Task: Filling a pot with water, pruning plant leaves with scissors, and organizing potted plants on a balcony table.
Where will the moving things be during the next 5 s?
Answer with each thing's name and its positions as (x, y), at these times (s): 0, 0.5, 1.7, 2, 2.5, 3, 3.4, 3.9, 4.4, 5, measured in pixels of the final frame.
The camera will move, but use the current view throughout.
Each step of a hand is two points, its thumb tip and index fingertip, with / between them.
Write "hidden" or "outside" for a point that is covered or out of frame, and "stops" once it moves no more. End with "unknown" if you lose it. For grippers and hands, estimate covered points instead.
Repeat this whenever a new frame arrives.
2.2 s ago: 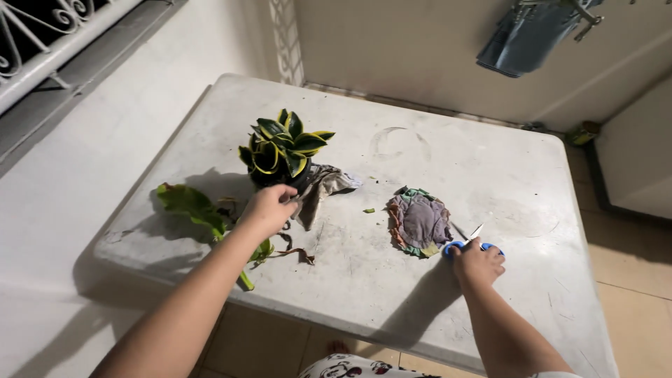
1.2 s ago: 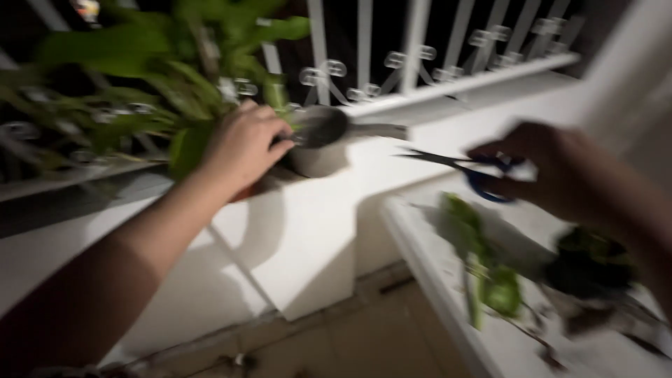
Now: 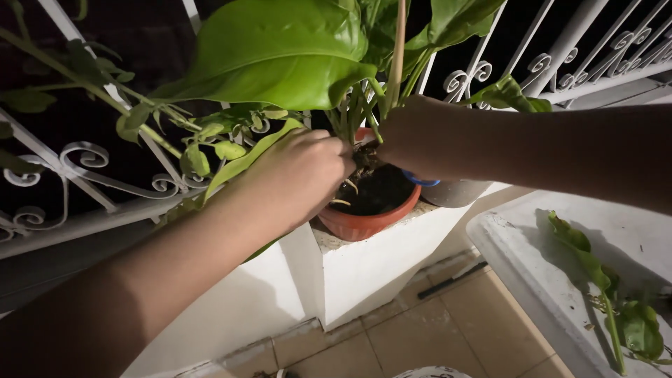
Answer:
blue-handled scissors: (417, 177) (421, 167) (417, 166) (422, 167) (441, 144) (421, 149) (410, 150) (415, 150) (422, 141) (423, 141)
left hand: (328, 177)/(335, 176) (338, 167)/(339, 164) (366, 167)/(363, 158) (371, 166)/(371, 151) (374, 163)/(382, 155) (359, 170)/(360, 152) (338, 184)/(331, 170) (360, 169)/(354, 159) (329, 179)/(330, 165) (360, 169)/(351, 158)
right hand: (421, 163)/(417, 156) (416, 149)/(417, 146) (414, 153)/(393, 152) (421, 156)/(400, 147) (438, 165)/(451, 150) (400, 152)/(435, 178) (389, 146)/(421, 177) (386, 148)/(413, 176) (398, 152)/(422, 170) (414, 157)/(436, 163)

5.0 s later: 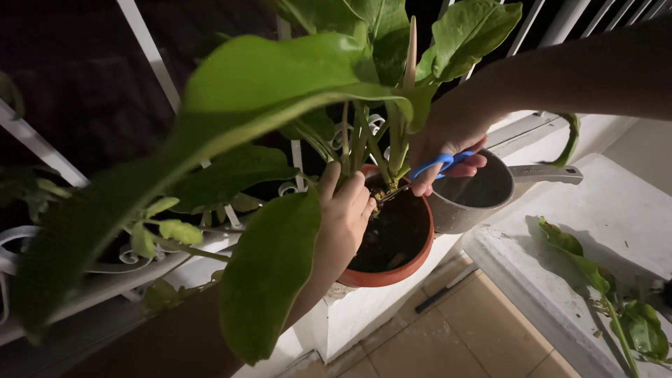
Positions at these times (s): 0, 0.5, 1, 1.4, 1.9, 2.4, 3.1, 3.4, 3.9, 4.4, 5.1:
blue-handled scissors: (425, 171) (404, 186) (482, 214) (460, 214) (444, 216) (462, 210) (500, 272) (511, 263) (646, 289) (658, 300) (635, 308)
left hand: (365, 212)/(352, 200) (360, 205)/(350, 199) (375, 209)/(373, 191) (373, 189)/(372, 192) (388, 199)/(381, 196) (389, 209)/(386, 208) (440, 293)/(438, 294) (471, 317)/(468, 314) (591, 266)/(590, 264) (591, 280)/(589, 278) (569, 219)/(553, 216)
right hand: (418, 190)/(441, 192) (442, 212)/(438, 206) (512, 207)/(484, 195) (498, 204)/(489, 199) (461, 231)/(464, 213) (468, 209)/(450, 234) (526, 306)/(495, 282) (543, 294)/(513, 271) (661, 301)/(635, 275) (669, 317)/(654, 288) (597, 190)/(578, 183)

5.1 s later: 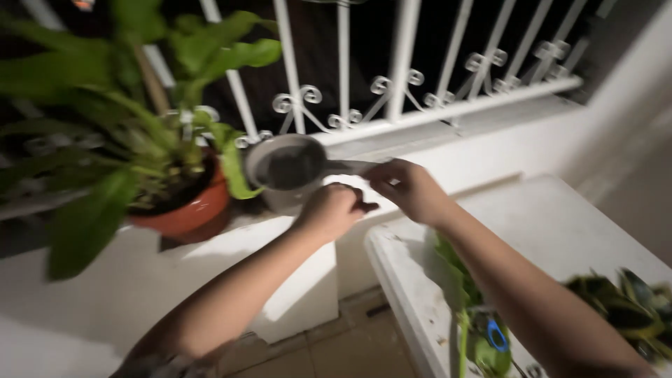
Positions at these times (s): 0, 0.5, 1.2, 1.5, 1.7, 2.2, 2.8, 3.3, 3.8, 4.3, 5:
leafy plant in red pot: (181, 197) (181, 197) (181, 197) (181, 197) (181, 197) (181, 197) (181, 197) (181, 197) (173, 219) (209, 192) (224, 194)
gray water dipper with handle: (287, 173) (302, 182) (309, 177) (308, 179) (302, 184) (257, 230) (170, 183) (161, 189) (203, 225) (302, 200) (298, 178)
left hand: (369, 213)/(360, 210) (173, 244)/(172, 240) (137, 198)/(147, 171) (104, 192)/(126, 181) (105, 181)/(117, 179) (144, 158)/(147, 161) (82, 172)/(102, 165) (107, 180)/(119, 168) (119, 230)/(132, 219) (231, 237)/(244, 229) (182, 198)/(181, 208)
right hand: (376, 186)/(368, 179) (274, 154)/(275, 156) (328, 179)/(331, 133) (336, 200)/(356, 185) (323, 207)/(355, 199) (281, 254)/(316, 250) (190, 187)/(253, 176) (190, 188)/(246, 188) (241, 238)/(294, 245) (337, 211)/(372, 211) (316, 182)/(327, 163)

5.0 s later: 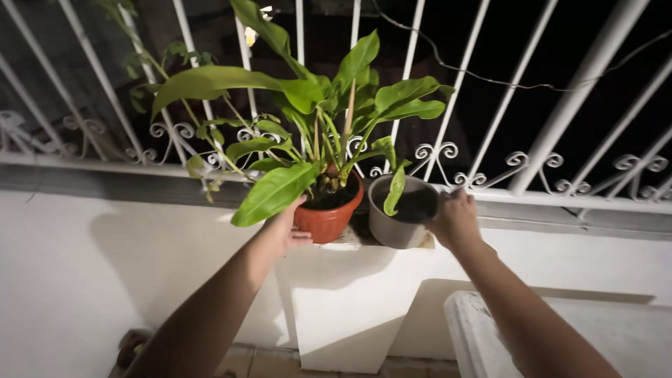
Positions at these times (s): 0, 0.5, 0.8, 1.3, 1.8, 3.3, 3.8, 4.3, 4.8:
leafy plant in red pot: (328, 205) (328, 207) (309, 199) (168, 271) (143, 356) (152, 370) (167, 365) (165, 354) (165, 354)
left hand: (303, 196)/(292, 204) (296, 184)/(300, 185) (275, 184)/(273, 184) (127, 277)/(133, 275) (99, 355)/(116, 354) outside/(146, 371) outside/(164, 377) (192, 377)/outside (222, 257)/(232, 259)
right hand: (414, 219)/(429, 206) (354, 180)/(352, 186) (335, 182)/(330, 172) (215, 243)/(215, 248) (175, 339)/(181, 340) (208, 366)/(205, 375) (208, 366)/(207, 362) (245, 343)/(246, 342) (239, 264)/(241, 258)

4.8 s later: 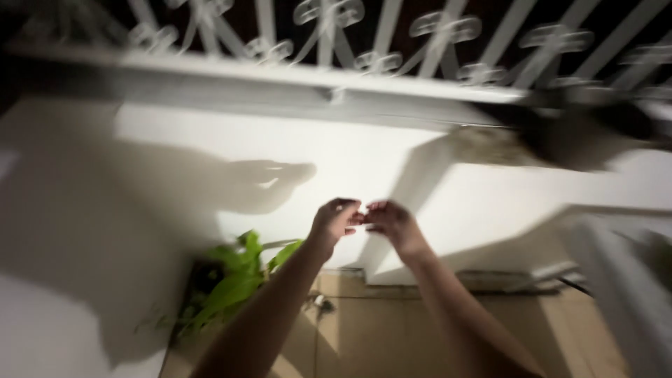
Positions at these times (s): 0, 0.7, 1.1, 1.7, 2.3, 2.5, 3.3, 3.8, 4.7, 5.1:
gray water dipper with handle: (583, 131) (574, 127) (553, 148) (265, 298) (168, 321) (164, 317) (166, 273) (166, 254) (231, 227) (227, 232)
left hand: (355, 208)/(357, 209) (554, 121)/(516, 149) (530, 153)/(491, 173) (256, 306)/(267, 298) (156, 358)/(165, 330) (151, 354)/(166, 331) (157, 305)/(169, 293) (161, 283)/(173, 283) (218, 249)/(229, 252) (214, 253)/(226, 259)
right hand: (378, 215)/(374, 208) (596, 141)/(595, 154) (580, 154)/(580, 162) (286, 289)/(282, 277) (202, 230)/(200, 220) (196, 225)/(192, 218) (173, 209)/(170, 202) (180, 225)/(168, 218) (295, 195)/(293, 182) (234, 228)/(234, 221)

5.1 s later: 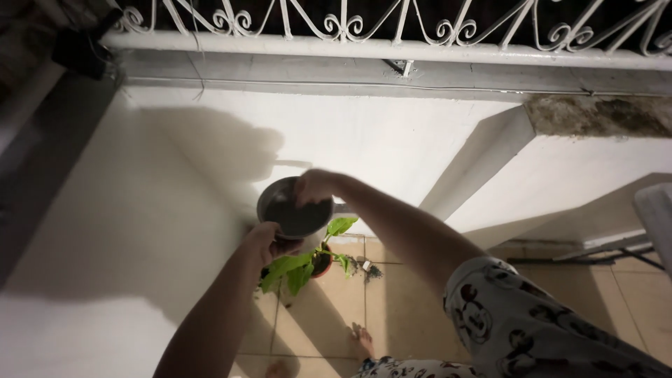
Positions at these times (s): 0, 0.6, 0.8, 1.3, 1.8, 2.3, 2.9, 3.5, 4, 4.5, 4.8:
gray water dipper with handle: (294, 209) (259, 212) (241, 210) (207, 198) (215, 199) (195, 185) (197, 195) (228, 199) (222, 177) (204, 179) (217, 184)
left hand: (282, 228)/(292, 233) (235, 227)/(236, 231) (221, 226)/(225, 227) (192, 216)/(202, 213) (204, 214)/(217, 218) (184, 217)/(189, 216) (182, 211)/(194, 212) (212, 216)/(221, 219) (207, 196)/(222, 205) (189, 196)/(201, 200) (200, 201)/(210, 206)
right hand: (301, 206)/(298, 198) (267, 182)/(267, 182) (276, 178)/(277, 168) (237, 216)/(229, 208) (228, 212)/(234, 207) (141, 230)/(144, 226) (178, 230)/(177, 230) (233, 216)/(242, 206) (151, 226)/(153, 220) (167, 227)/(165, 224) (218, 197)/(216, 188)

